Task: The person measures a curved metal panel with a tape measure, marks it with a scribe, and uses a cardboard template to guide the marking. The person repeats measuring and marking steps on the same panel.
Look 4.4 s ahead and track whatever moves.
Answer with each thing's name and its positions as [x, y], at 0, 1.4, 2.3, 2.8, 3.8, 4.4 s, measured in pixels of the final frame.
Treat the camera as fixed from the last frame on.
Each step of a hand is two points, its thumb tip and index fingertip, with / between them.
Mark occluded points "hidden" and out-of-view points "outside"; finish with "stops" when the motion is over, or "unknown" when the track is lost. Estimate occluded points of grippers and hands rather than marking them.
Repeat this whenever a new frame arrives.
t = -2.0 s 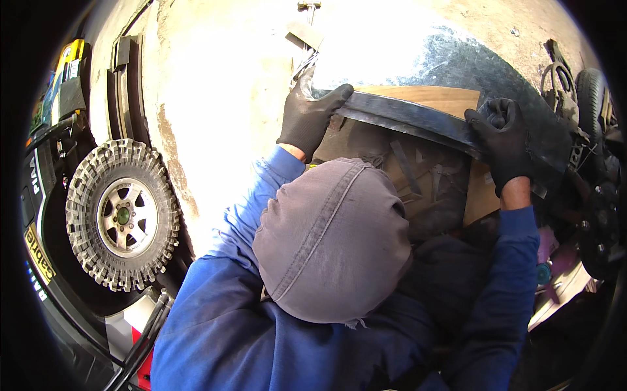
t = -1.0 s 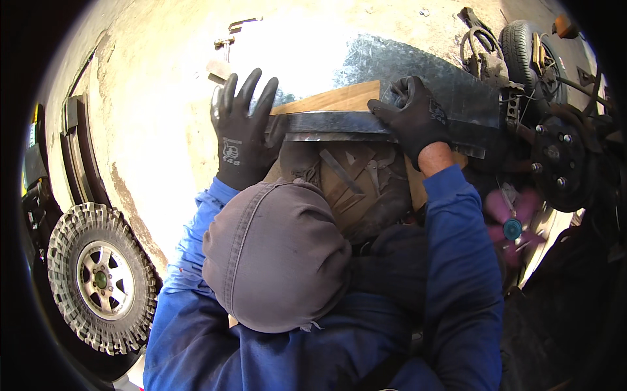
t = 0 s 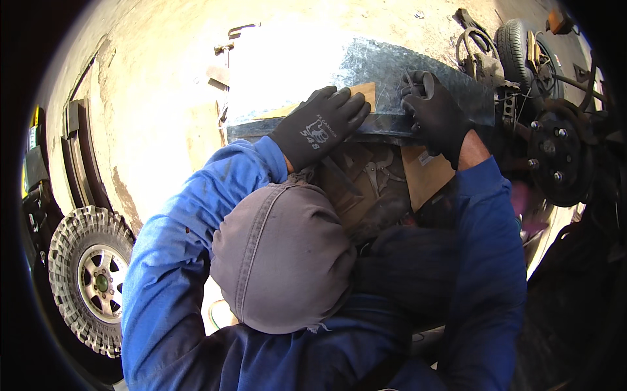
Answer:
tapered cardboard template: [353, 95] [353, 91] [316, 105] [317, 106] [354, 96] [345, 101]
green-handled scribe: [410, 85] hidden [388, 81] [400, 75] [401, 90] [406, 89]
left hand: [343, 127]/[365, 105] [347, 123]/[367, 106] [355, 123]/[372, 106] [360, 123]/[376, 108] [341, 128]/[361, 106] [321, 140]/[337, 110]
right hand: [400, 97]/[405, 82] [397, 81]/[390, 72] [400, 82]/[392, 74] [388, 81]/[393, 74] [379, 101]/[390, 99] [381, 99]/[393, 99]

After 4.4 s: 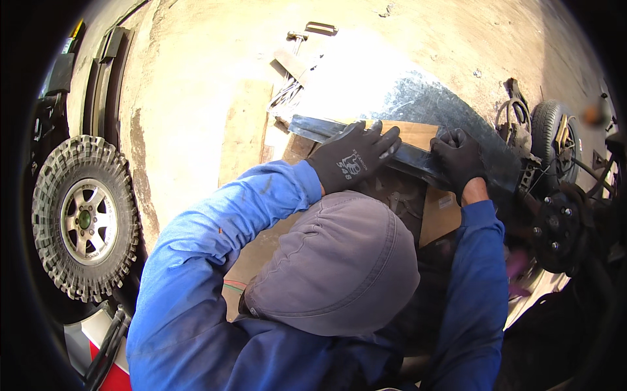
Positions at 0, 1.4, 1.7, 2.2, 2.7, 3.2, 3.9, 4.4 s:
tapered cardboard template: [404, 133] [411, 134] [408, 133] [359, 122] [395, 127] [375, 124] [352, 121] [399, 130]
green-handled scribe: [455, 140] [449, 131] [405, 103] [358, 109] [383, 110] [374, 111] [356, 111] [397, 112]
left hand: [372, 159]/[395, 138] [382, 159]/[403, 143] [385, 159]/[403, 144] [387, 157]/[399, 146] [389, 157]/[403, 141] [388, 157]/[398, 146] [382, 159]/[398, 150] [380, 165]/[401, 142]
right hand: [431, 141]/[441, 144] [434, 143]/[434, 122] [423, 125]/[411, 93] [372, 114]/[366, 99] [400, 111]/[388, 98] [387, 113]/[376, 101] [372, 114]/[362, 103] [414, 114]/[401, 101]

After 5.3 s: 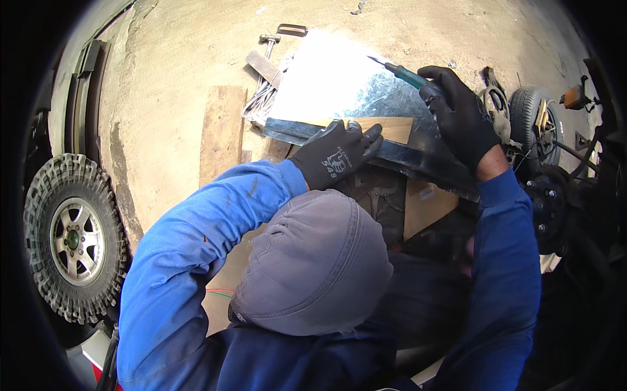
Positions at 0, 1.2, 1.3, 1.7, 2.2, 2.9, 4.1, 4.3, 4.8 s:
green-handled scribe: [411, 78] [424, 116] [423, 116] [424, 117] [424, 119] [421, 119] [420, 113] [439, 112] [440, 116]
left hand: [351, 152]/[376, 135] [345, 162]/[369, 141] [343, 163]/[365, 140] [342, 167]/[359, 147] [343, 169]/[356, 150] [344, 162]/[367, 141] [369, 148]/[395, 132] stops
right hand: [423, 99]/[421, 77] [409, 129]/[422, 129] [409, 130]/[422, 129] [412, 127]/[420, 128] [412, 127]/[420, 128] [409, 130]/[420, 130] [416, 123]/[427, 117] [447, 122]/[451, 110] [455, 120]/[452, 109]

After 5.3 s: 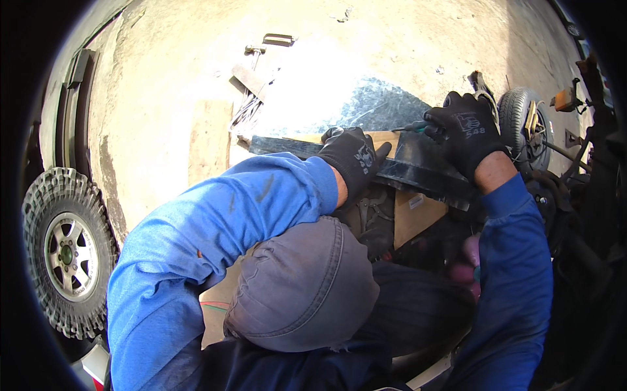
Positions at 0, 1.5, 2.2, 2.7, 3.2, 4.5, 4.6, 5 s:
tapered cardboard template: [376, 140] [341, 138] [325, 139] [370, 141] [371, 140] [347, 112] [352, 104] [344, 100]
green-handled scribe: [421, 127] [372, 125] [358, 126] [456, 133] [449, 186] [388, 222] [368, 228] [358, 229]
left hand: [358, 165]/[383, 143] [382, 174]/[375, 162] [377, 178]/[371, 166] [362, 163]/[386, 144] [354, 163]/[383, 147] [327, 125]/[347, 104] [331, 115]/[353, 96] [304, 129]/[321, 100]
right hand: [437, 131]/[431, 119] [386, 129]/[384, 117] [370, 136]/[371, 119] [461, 153]/[455, 136] [448, 201]/[448, 181] [385, 232]/[384, 223] [368, 239]/[370, 232] [355, 235]/[358, 232]

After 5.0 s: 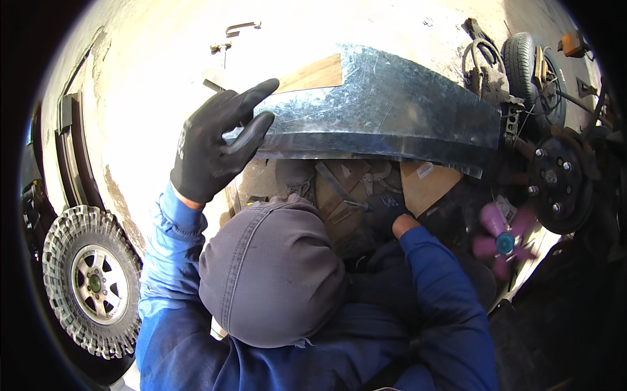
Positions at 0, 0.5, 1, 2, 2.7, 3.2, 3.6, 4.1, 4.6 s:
green-handled scribe: [366, 206] [376, 202] [375, 196] [375, 171] [491, 162] [501, 168] [500, 172] [497, 175] [497, 176]
yellow tape measure: hidden [257, 208] [257, 208] [285, 154] [227, 148] [226, 137] [226, 139] [227, 141] [230, 144]
left hand: [263, 122]/[271, 87] [244, 215]/[240, 206] [253, 225]/[243, 213] [316, 185]/[327, 136] [247, 149]/[251, 126] [244, 128]/[244, 121] [242, 133]/[242, 127] [246, 137]/[247, 132] [247, 139]/[247, 135]
right hand: [364, 214]/[367, 210] [368, 209]/[372, 201] [428, 203]/[423, 192] [349, 183]/[338, 156] [485, 140]/[482, 142] [500, 141]/[499, 146] [501, 145]/[496, 143] [497, 147]/[491, 147] [498, 146]/[492, 147]

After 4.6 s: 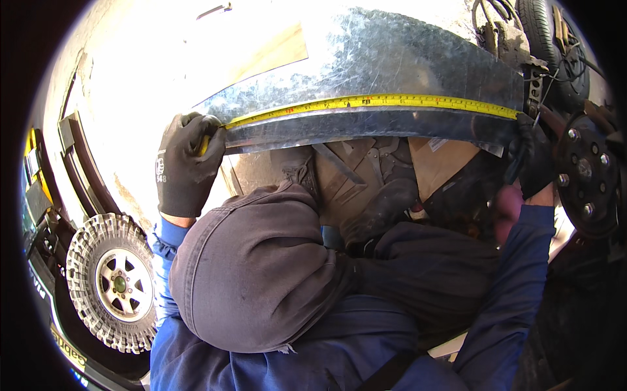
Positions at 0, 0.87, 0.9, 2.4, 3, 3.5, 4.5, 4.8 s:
green-handled scribe: [521, 152] [521, 157] [521, 157] [471, 137] [400, 133] [399, 136] [395, 130] [395, 131]
yellow tape measure: [206, 143] [205, 145] [205, 145] [214, 142] [209, 143] [209, 145] [214, 143] [232, 126]
left hand: [220, 135]/[218, 132] [218, 137]/[215, 133] [218, 138]/[215, 134] [217, 136]/[215, 131] [220, 136]/[217, 131] [221, 136]/[217, 132] [226, 135]/[225, 132] [243, 119]/[242, 116]
right hand: [522, 116]/[514, 116] [522, 122]/[513, 119] [522, 121]/[513, 119] [476, 135]/[472, 107] [397, 132]/[394, 114] stops

